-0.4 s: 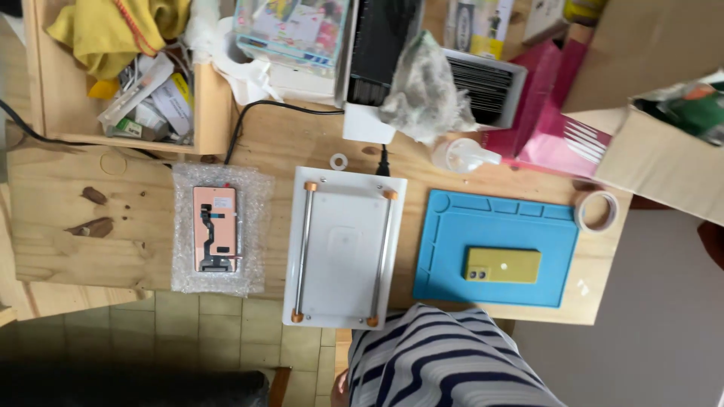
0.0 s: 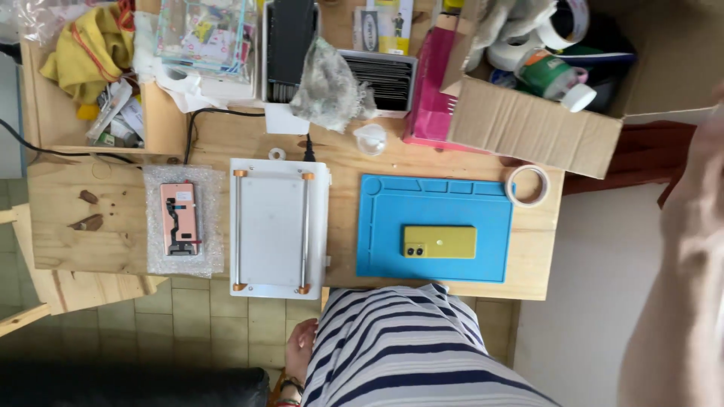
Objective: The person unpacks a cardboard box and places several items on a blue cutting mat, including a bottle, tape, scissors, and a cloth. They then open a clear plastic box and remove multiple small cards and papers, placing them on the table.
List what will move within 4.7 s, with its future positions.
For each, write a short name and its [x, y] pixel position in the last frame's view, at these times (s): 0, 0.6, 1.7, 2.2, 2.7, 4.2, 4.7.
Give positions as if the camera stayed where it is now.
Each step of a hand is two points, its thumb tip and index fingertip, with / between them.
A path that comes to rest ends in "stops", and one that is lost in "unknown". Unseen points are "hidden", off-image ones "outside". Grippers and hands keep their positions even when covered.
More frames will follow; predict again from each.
green-labelled bottle with white cap: [552, 79] [552, 79] [360, 167] stops
thick white tape roll: [511, 51] [511, 51] hidden hidden [642, 153] [440, 190] [410, 180]
left hand: [311, 329]/[317, 321] [387, 259]/[399, 257] [375, 169]/[360, 151] [378, 173]/[342, 152] [405, 228]/[405, 213] [452, 214]/[457, 189] [408, 205]/[422, 183]
right hand: outside/[702, 100] [604, 128]/[655, 95] [417, 205]/[414, 193] [575, 99]/[581, 90] [616, 179]/[634, 202] unknown

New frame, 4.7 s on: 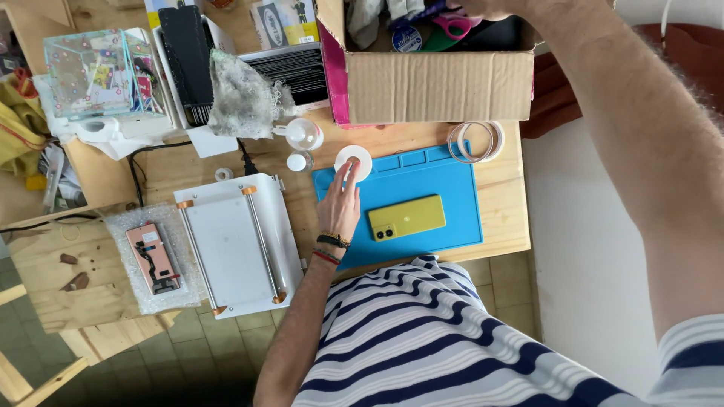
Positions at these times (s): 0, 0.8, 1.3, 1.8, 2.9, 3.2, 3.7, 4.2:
thick white tape roll: [353, 163] [320, 190] [339, 208] [336, 202] [343, 196] [336, 177] stops
purple toothbrush: hidden [397, 175] [384, 145] [382, 141] [399, 129] stops
yellow and black screwdriver: hidden [426, 174] [413, 135] [398, 142] [386, 136] [400, 140] stops
left hand: [355, 189]/[359, 163] [330, 207]/[322, 191] [344, 224]/[340, 211] [342, 219]/[337, 204] [348, 213]/[344, 198] [344, 195]/[344, 184] stops

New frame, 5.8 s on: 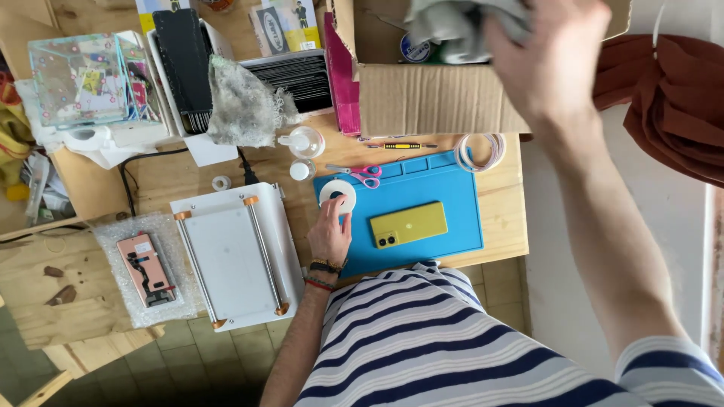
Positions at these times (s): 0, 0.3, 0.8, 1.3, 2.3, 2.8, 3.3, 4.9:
grey cloth: hidden [640, 96] [502, 211] [477, 204] [462, 209] [483, 146] [479, 146] [597, 82]
left hand: [348, 213]/[345, 198] [345, 207]/[342, 196] [421, 223]/[415, 195] [466, 175]/[473, 185] [468, 191]/[463, 173] [423, 199]/[419, 188] [411, 211]/[411, 204] [415, 201]/[423, 195]

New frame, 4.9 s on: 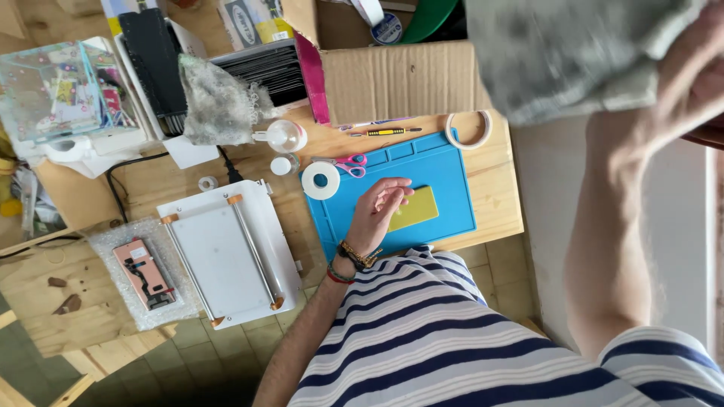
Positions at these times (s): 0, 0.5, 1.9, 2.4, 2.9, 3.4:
grey cloth: [577, 54] [493, 118] [451, 135] stops
left hand: [401, 192]/[410, 184] [405, 205]/[409, 197] [367, 200]/[374, 196] [371, 205]/[375, 197] [388, 208]/[393, 202] [371, 213]/[376, 207]
right hand: [620, 23]/[698, 31] [472, 147]/[488, 121] [408, 23]/[407, 15] unknown

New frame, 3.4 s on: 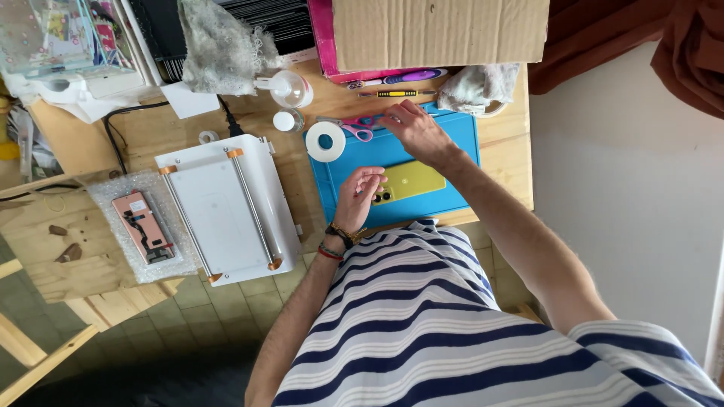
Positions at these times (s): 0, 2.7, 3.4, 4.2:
metal tweezers: [382, 122] [401, 126] stops
left hand: [378, 175]/[382, 170] [367, 152]/[374, 151] [380, 152]/[388, 149] [342, 79]/[309, 30]

